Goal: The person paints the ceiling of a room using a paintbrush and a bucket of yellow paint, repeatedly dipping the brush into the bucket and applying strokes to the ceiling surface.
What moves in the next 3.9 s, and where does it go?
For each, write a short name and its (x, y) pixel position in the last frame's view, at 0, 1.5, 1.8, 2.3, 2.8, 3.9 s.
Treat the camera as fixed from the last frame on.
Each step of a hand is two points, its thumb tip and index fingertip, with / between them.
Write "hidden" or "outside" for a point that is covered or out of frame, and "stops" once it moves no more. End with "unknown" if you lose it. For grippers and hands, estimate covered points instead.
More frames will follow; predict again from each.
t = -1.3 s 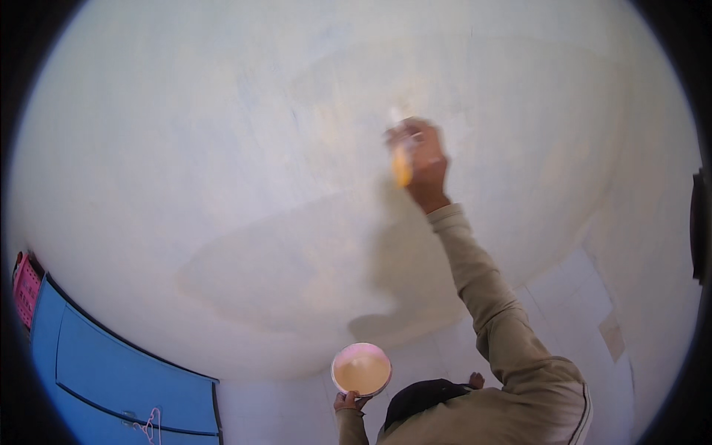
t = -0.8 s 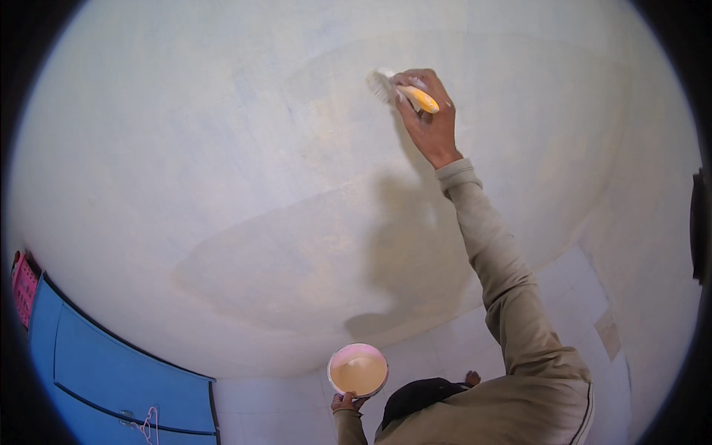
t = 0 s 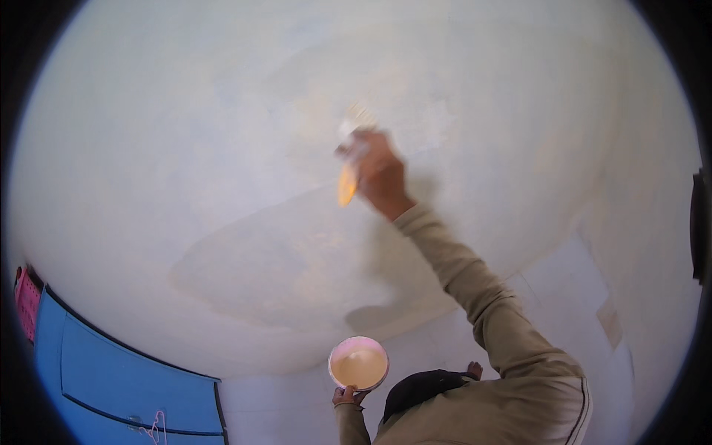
paintbrush with yellow handle: (352, 154) (349, 196) (468, 138) (404, 140) (389, 151) (504, 141)
right hand: (353, 163)/(343, 148) (351, 196)/(350, 186) (461, 136)/(461, 132) (405, 142)/(404, 134) (393, 148)/(391, 139) (493, 146)/(493, 138)

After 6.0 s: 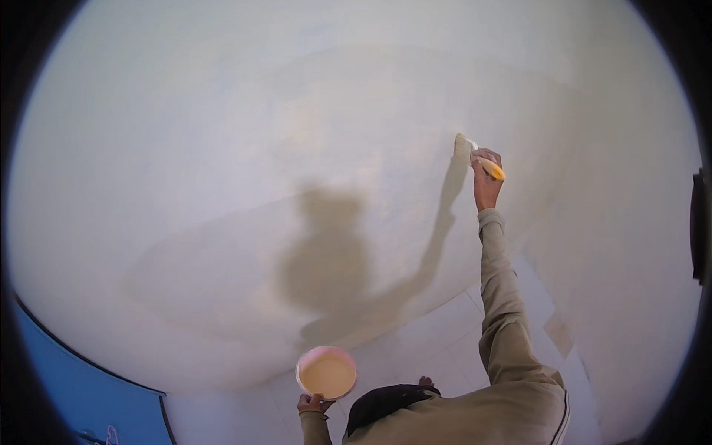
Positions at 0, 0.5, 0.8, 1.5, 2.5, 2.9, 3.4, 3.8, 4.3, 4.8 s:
paintbrush with yellow handle: (478, 158) (394, 194) (501, 167) (354, 310) (368, 355) (399, 340) (400, 310) (431, 139) (434, 96) (330, 71)
small pink paint bucket: (327, 374) (324, 373) (323, 374) (333, 357) (364, 350) (369, 354) (357, 355) (354, 369) (334, 400) (285, 396)
left hand: (319, 393)/(314, 392) (317, 395)/(314, 393) (317, 394)/(314, 393) (327, 379)/(321, 374) (351, 372)/(345, 371) (351, 374)/(345, 376) (344, 376)/(341, 377) (346, 392)/(342, 390) (332, 417)/(329, 414) (277, 414)/(276, 412)
right hand: (469, 161)/(469, 157) (396, 199)/(394, 192) (496, 166)/(499, 161) (352, 317)/(352, 311) (368, 358)/(364, 349) (395, 342)/(396, 335) (407, 310)/(402, 304) (420, 154)/(419, 140) (432, 92)/(436, 83) (318, 82)/(319, 64)

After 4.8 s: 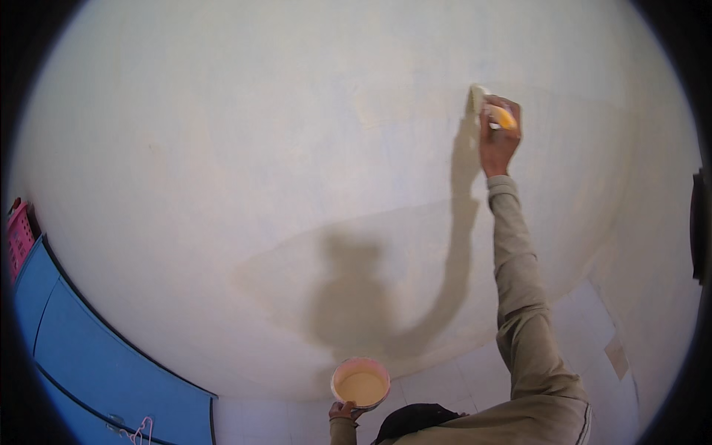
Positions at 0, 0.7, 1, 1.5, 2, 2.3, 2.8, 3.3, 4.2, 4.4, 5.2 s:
paintbrush with yellow handle: (489, 107) (114, 193) (105, 189) (47, 234) (52, 219) (35, 252) (77, 203) (57, 223) (74, 244) (89, 236) (79, 219)
small pink paint bucket: (360, 384) (216, 392) (174, 381) (127, 372) (108, 357) (96, 360) (103, 345) (111, 343) (113, 356) stops
left hand: (350, 402)/(347, 402) (207, 404)/(210, 405) (168, 393)/(168, 394) (121, 381)/(123, 382) (101, 364)/(104, 366) (91, 367)/(94, 367) (97, 354)/(98, 355) (105, 350)/(107, 352) (108, 364)/(109, 366) stops
right hand: (482, 111)/(485, 102) (115, 197)/(108, 192) (106, 187)/(103, 184) (48, 235)/(45, 233) (53, 218)/(53, 215) (36, 251)/(33, 248) (76, 203)/(76, 200) (58, 222)/(56, 221) (74, 244)/(73, 243) (89, 234)/(89, 233) (80, 220)/(79, 217)

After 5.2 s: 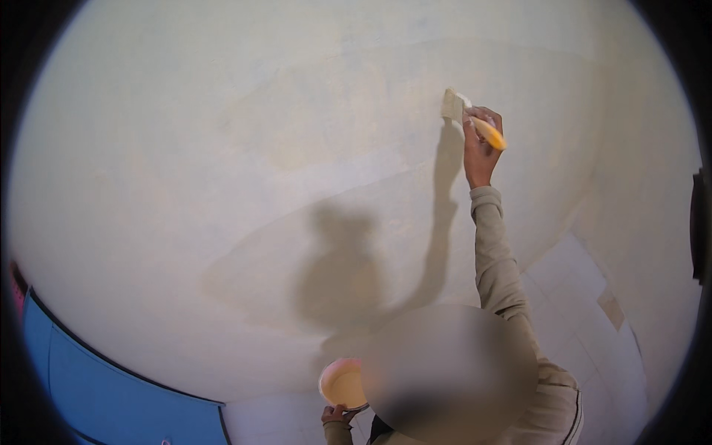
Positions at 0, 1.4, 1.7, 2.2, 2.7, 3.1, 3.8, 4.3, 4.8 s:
paintbrush with yellow handle: (472, 119) (433, 148) (388, 195) (460, 161) (351, 208) (451, 181) (396, 177) (344, 149) (268, 205)
right hand: (465, 122)/(466, 115) (423, 150)/(423, 143) (383, 194)/(385, 184) (454, 165)/(455, 159) (349, 208)/(347, 204) (443, 185)/(443, 177) (387, 178)/(389, 165) (340, 153)/(337, 148) (274, 209)/(260, 197)

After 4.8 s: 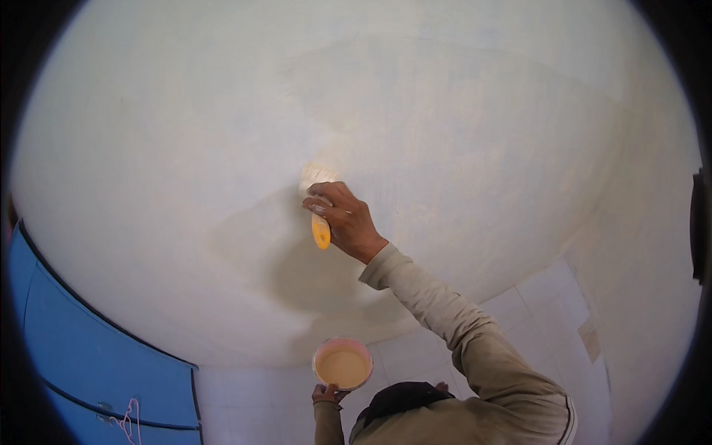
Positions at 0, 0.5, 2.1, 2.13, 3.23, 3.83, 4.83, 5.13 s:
paintbrush with yellow handle: (319, 206) (397, 161) (438, 219) (419, 228) (390, 218) (386, 260) (379, 256) (433, 289)
small pink paint bucket: (343, 364) (341, 366) (333, 368) (333, 369) (336, 369) (343, 379) (366, 354) (383, 335)
left hand: (333, 382)/(328, 385) (334, 387)/(328, 389) (327, 385)/(323, 385) (326, 385)/(322, 385) (329, 386)/(325, 387) (335, 393)/(332, 394) (360, 366)/(357, 366) (376, 347)/(374, 347)
right hand: (322, 209)/(315, 197) (388, 162)/(387, 151) (433, 220)/(439, 211) (414, 230)/(420, 219) (381, 222)/(384, 218) (382, 257)/(384, 255) (371, 260)/(376, 257) (432, 285)/(430, 285)

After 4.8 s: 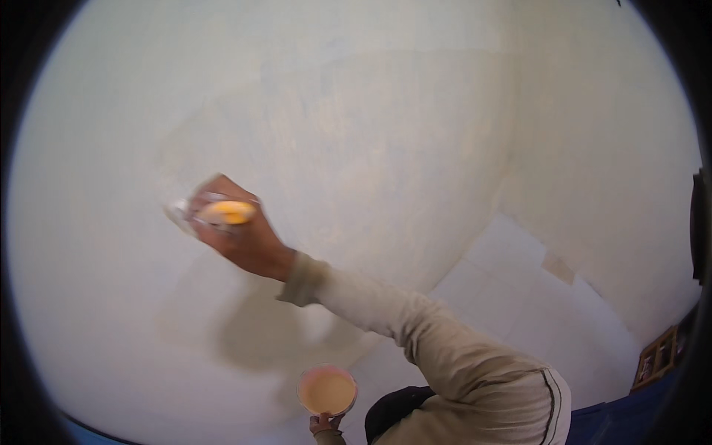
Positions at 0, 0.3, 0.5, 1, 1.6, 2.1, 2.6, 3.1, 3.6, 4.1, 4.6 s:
paintbrush with yellow handle: (209, 212) (386, 270) (421, 281) (380, 287) (384, 292) (394, 275) (399, 269) (407, 262) (409, 260) (416, 262) (379, 292)
small pink paint bucket: (328, 393) (344, 357) (356, 333) (363, 315) (367, 321) (375, 314) (387, 308) (393, 300) (397, 300) (383, 301) (375, 303)
left hand: (325, 411)/(322, 412) (340, 377)/(337, 379) (349, 351)/(346, 352) (355, 334)/(352, 333) (342, 351)/(346, 352) (344, 345)/(352, 336) (356, 321)/(353, 323) (365, 310)/(359, 312) (367, 309)/(356, 305) (366, 317)/(353, 316) (363, 322)/(350, 324)
right hand: (198, 225)/(199, 212) (383, 264)/(380, 265) (416, 273)/(417, 276) (375, 293)/(383, 294) (383, 300)/(390, 299) (391, 287)/(394, 291) (399, 279)/(403, 281) (406, 271)/(409, 272) (406, 270)/(412, 270) (419, 249)/(412, 262) (382, 284)/(376, 287)

